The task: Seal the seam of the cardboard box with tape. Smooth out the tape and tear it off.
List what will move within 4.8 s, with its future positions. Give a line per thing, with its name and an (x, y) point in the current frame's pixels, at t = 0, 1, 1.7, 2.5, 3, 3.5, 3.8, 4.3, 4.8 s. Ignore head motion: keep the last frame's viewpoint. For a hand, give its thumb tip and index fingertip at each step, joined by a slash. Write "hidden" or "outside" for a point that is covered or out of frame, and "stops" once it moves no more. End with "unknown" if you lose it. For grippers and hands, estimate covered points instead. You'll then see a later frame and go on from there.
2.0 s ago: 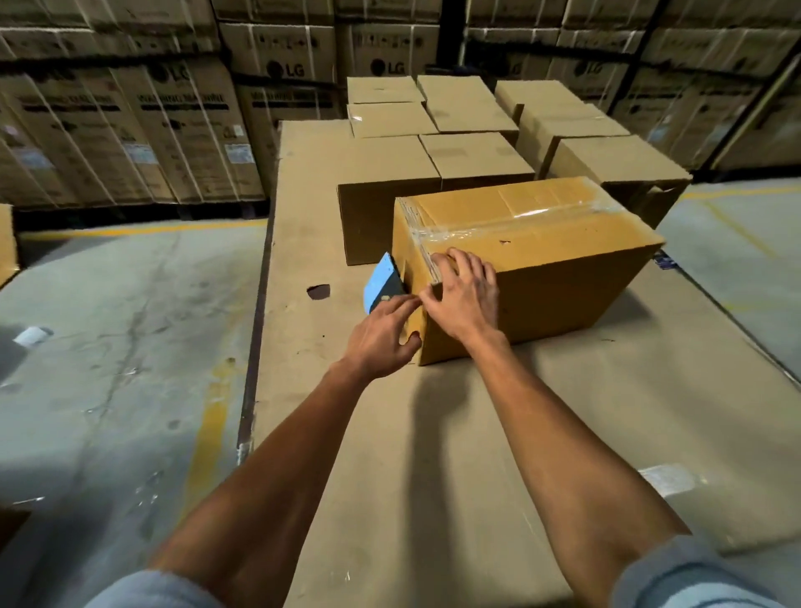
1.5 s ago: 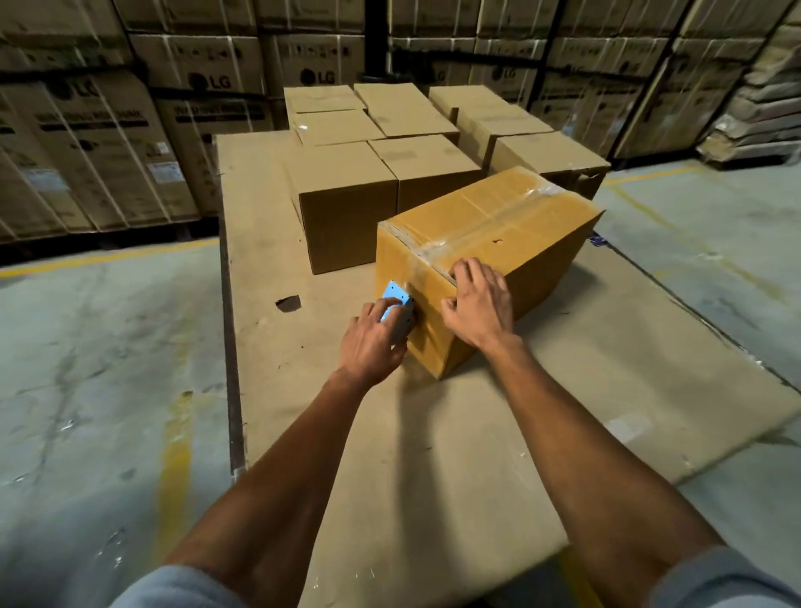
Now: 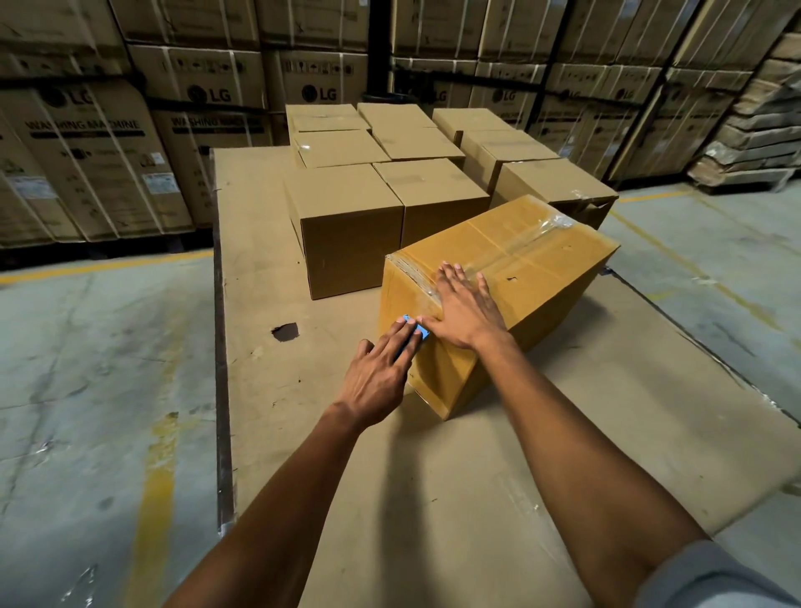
blue tape dispenser with tape roll: (411, 335) (415, 334) (411, 343) (412, 338) (402, 360) (366, 386) (356, 398) (324, 411) (312, 409)
left hand: (403, 367)/(415, 329) (407, 359)/(420, 326) (402, 368)/(417, 333) (403, 363)/(419, 332) (394, 382)/(402, 348) (373, 367)/(377, 347) (359, 366)/(362, 362) (336, 380)/(329, 374) (318, 426)/(319, 386)
right hand: (419, 313)/(440, 264) (420, 324)/(448, 259) (421, 329)/(432, 270) (426, 331)/(431, 268) (420, 342)/(430, 265) (398, 396)/(380, 331) (385, 389)/(369, 345) (352, 419)/(350, 393) (332, 422)/(330, 388)

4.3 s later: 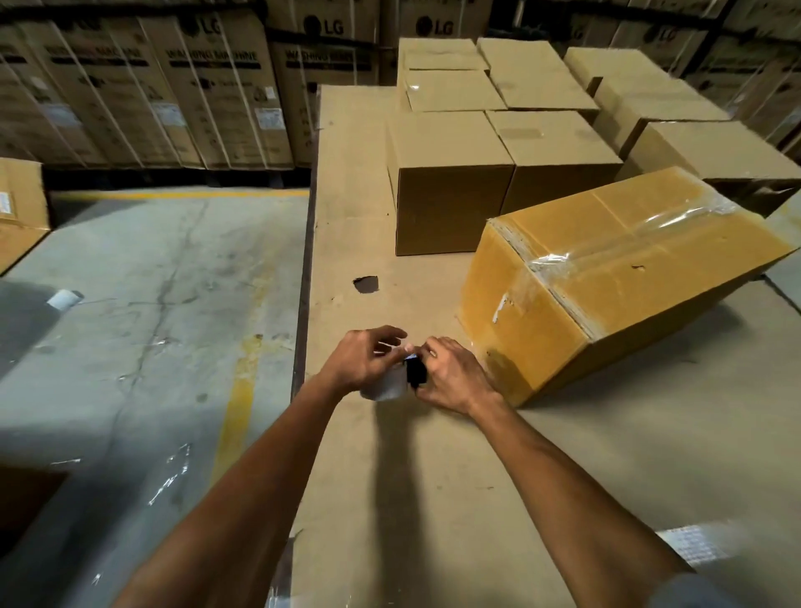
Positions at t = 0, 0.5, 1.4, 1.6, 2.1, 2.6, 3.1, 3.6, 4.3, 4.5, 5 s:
blue tape dispenser with tape roll: (397, 376) (383, 369) (361, 363) stops
left hand: (412, 347)/(405, 338) (386, 386)/(392, 347) (500, 302)/(494, 261) (512, 299)/(512, 255) (541, 287)/(549, 256) (528, 306)/(538, 257) (537, 292)/(541, 262) (534, 293)/(544, 263) (541, 287)/(542, 261) (542, 294)/(539, 262) (536, 311)/(539, 259)
right hand: (421, 387)/(423, 361) (400, 384)/(402, 350) (517, 278)/(553, 239) (540, 304)/(575, 263) (556, 286)/(580, 283) (534, 317)/(582, 286) (547, 293)/(583, 285) (546, 295)/(587, 281) (559, 290)/(594, 275) (551, 294)/(590, 278) (547, 307)/(579, 276)

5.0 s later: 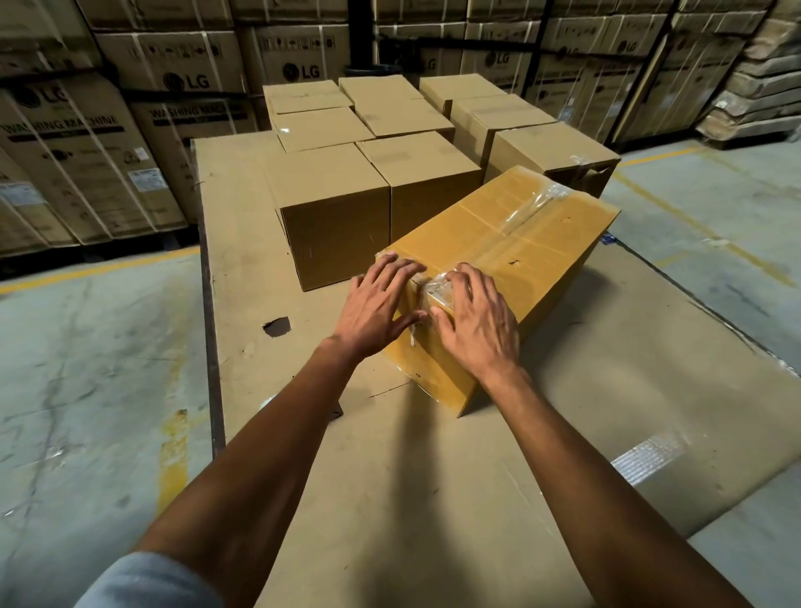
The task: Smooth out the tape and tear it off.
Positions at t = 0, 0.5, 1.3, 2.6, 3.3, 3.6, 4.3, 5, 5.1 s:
orange-brown cardboard box: (492, 276) (493, 277) (493, 276) (491, 277) (489, 280) (489, 279) (483, 282) (472, 276) (472, 274)
left hand: (428, 313)/(420, 266) (426, 306)/(435, 274) (421, 301)/(438, 281) (423, 299)/(432, 284) (423, 296)/(430, 282) (423, 299)/(436, 282) (417, 278)/(409, 271) (415, 314)/(403, 276) (411, 312)/(402, 271)
right hand: (435, 307)/(454, 273) (437, 306)/(448, 275) (446, 312)/(455, 290) (449, 313)/(448, 290) (445, 312)/(451, 295) (446, 312)/(446, 293) (439, 311)/(430, 281) (500, 303)/(497, 259) (503, 301)/(506, 256)

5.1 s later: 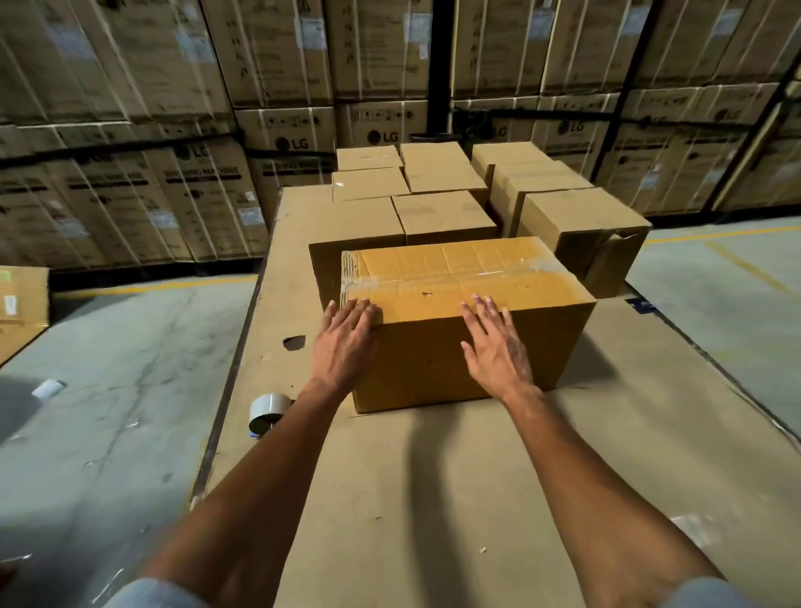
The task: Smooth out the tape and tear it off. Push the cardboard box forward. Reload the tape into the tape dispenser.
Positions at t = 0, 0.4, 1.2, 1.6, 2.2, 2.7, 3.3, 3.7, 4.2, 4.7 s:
orange-brown cardboard box: (459, 318) (457, 317) (442, 293) (450, 284) stops
blue tape dispenser with tape roll: (273, 414) (273, 414) (273, 414) (273, 414) (296, 418) (305, 423) stops
left hand: (374, 339)/(371, 302) (431, 353)/(427, 303) (387, 321)/(410, 270) (343, 399)/(343, 357) (279, 413)/(265, 389) (274, 406)/(268, 391) (265, 408)/(263, 394) stops
right hand: (465, 343)/(469, 301) (484, 341)/(498, 291) (467, 314)/(476, 263) (399, 382)/(389, 363) (319, 416)/(327, 415) (327, 420)/(321, 411) (308, 407)/(318, 410) (309, 407)/(316, 409) (304, 407)/(310, 410) (313, 423)/(318, 420)

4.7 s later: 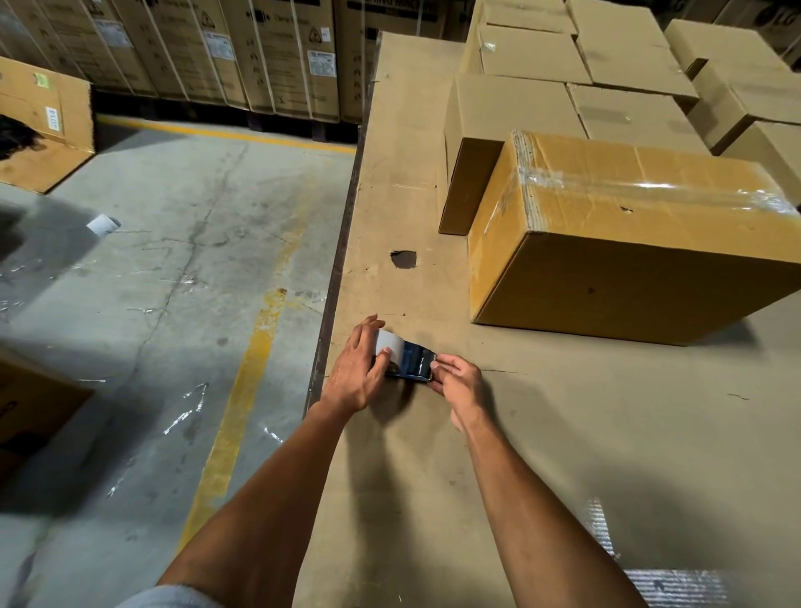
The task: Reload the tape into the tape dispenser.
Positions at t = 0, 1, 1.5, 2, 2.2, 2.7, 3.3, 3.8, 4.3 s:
blue tape dispenser with tape roll: (404, 356) (405, 358) (406, 359) (408, 361) (411, 360) (408, 357) (407, 349) (406, 350) (403, 300)
left hand: (387, 348)/(384, 326) (390, 351)/(382, 329) (393, 351)/(393, 328) (402, 351)/(396, 326) (410, 355)/(395, 330) (392, 341)/(384, 315) (395, 334)/(381, 312) (415, 372)/(406, 318) (381, 317)/(407, 279)
right hand: (434, 369)/(436, 363) (434, 363)/(430, 364) (420, 357)/(426, 378) (431, 369)/(432, 374) (433, 376)/(432, 372) (443, 369)/(441, 369) (449, 361)/(449, 361) (449, 362)/(447, 357) (439, 304)/(435, 304)

